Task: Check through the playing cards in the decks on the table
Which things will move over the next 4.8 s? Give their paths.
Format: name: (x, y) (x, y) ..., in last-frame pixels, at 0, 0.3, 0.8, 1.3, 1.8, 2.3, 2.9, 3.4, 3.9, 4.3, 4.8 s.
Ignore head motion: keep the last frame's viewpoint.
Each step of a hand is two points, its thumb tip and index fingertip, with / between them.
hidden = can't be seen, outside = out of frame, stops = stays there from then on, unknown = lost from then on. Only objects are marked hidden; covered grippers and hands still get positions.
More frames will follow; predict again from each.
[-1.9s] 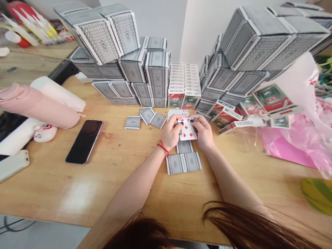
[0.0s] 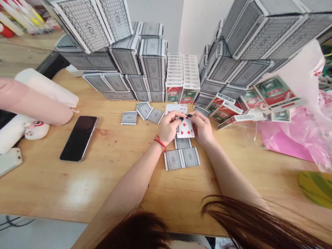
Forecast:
red diamonds playing card: (185, 127) (186, 127) (186, 127) (186, 127) (184, 127) (184, 124) (186, 126) (172, 120) (175, 119) (177, 122) (174, 124)
left hand: (181, 120)/(186, 118) (181, 120)/(187, 119) (182, 120)/(186, 118) (182, 121)/(186, 117) (182, 120)/(187, 117) (181, 118)/(187, 112) (177, 118)/(183, 118) (165, 113)/(170, 112) (170, 113)/(174, 112) (171, 115)/(174, 115) (170, 116)/(175, 117)
right hand: (190, 117)/(188, 118) (191, 118)/(188, 117) (190, 115)/(189, 120) (189, 114)/(188, 121) (190, 116)/(188, 118) (190, 117)/(188, 115) (190, 119)/(190, 119) (178, 114)/(177, 112) (179, 113)/(180, 111) (183, 110)/(182, 114) (178, 114)/(178, 116)

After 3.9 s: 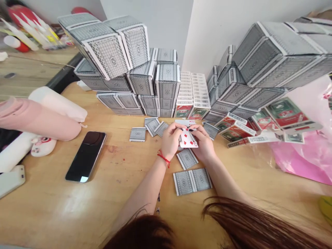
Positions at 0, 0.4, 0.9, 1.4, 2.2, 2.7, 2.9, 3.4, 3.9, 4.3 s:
left hand: (182, 132)/(186, 130) (184, 134)/(187, 134) (183, 135)/(189, 137) (184, 132)/(188, 131) (183, 128)/(183, 127) (186, 130)/(187, 128) (185, 129)/(186, 130) (184, 129)/(185, 132) (183, 128)/(183, 133) (185, 127)/(186, 130)
right hand: (191, 132)/(192, 129) (195, 130)/(194, 133) (190, 133)/(191, 135) (191, 133)/(193, 133) (190, 132)/(192, 133) (189, 133)/(185, 136) (188, 133)/(182, 134) (187, 134)/(183, 135) (186, 134)/(182, 138) (190, 131)/(185, 136)

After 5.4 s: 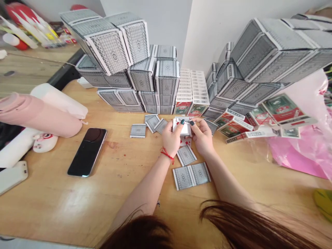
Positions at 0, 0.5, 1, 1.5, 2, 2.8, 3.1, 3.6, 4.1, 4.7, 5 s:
right hand: (193, 123)/(192, 122) (192, 124)/(193, 125) (191, 123)/(193, 125) (191, 124)/(194, 125) (195, 124)/(196, 124) (194, 124)/(192, 127) (192, 124)/(191, 128) stops

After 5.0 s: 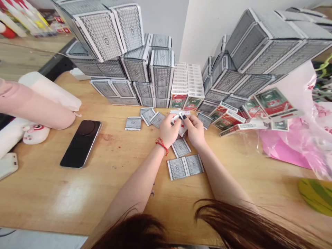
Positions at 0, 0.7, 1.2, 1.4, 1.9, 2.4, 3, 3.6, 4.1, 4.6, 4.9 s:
left hand: (179, 120)/(181, 120) (180, 118)/(182, 120) (178, 118)/(180, 115) (178, 118)/(179, 115) (178, 117)/(176, 118) (177, 118)/(177, 117) (176, 118)/(176, 116) (177, 119)/(178, 117) stops

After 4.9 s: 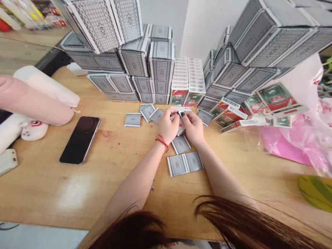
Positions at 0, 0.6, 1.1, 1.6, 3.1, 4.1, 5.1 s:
right hand: (183, 115)/(180, 116) (183, 115)/(180, 116) (182, 115)/(180, 117) (186, 113)/(185, 115) (184, 114)/(183, 118) (186, 112)/(183, 116) (188, 112)/(189, 111)

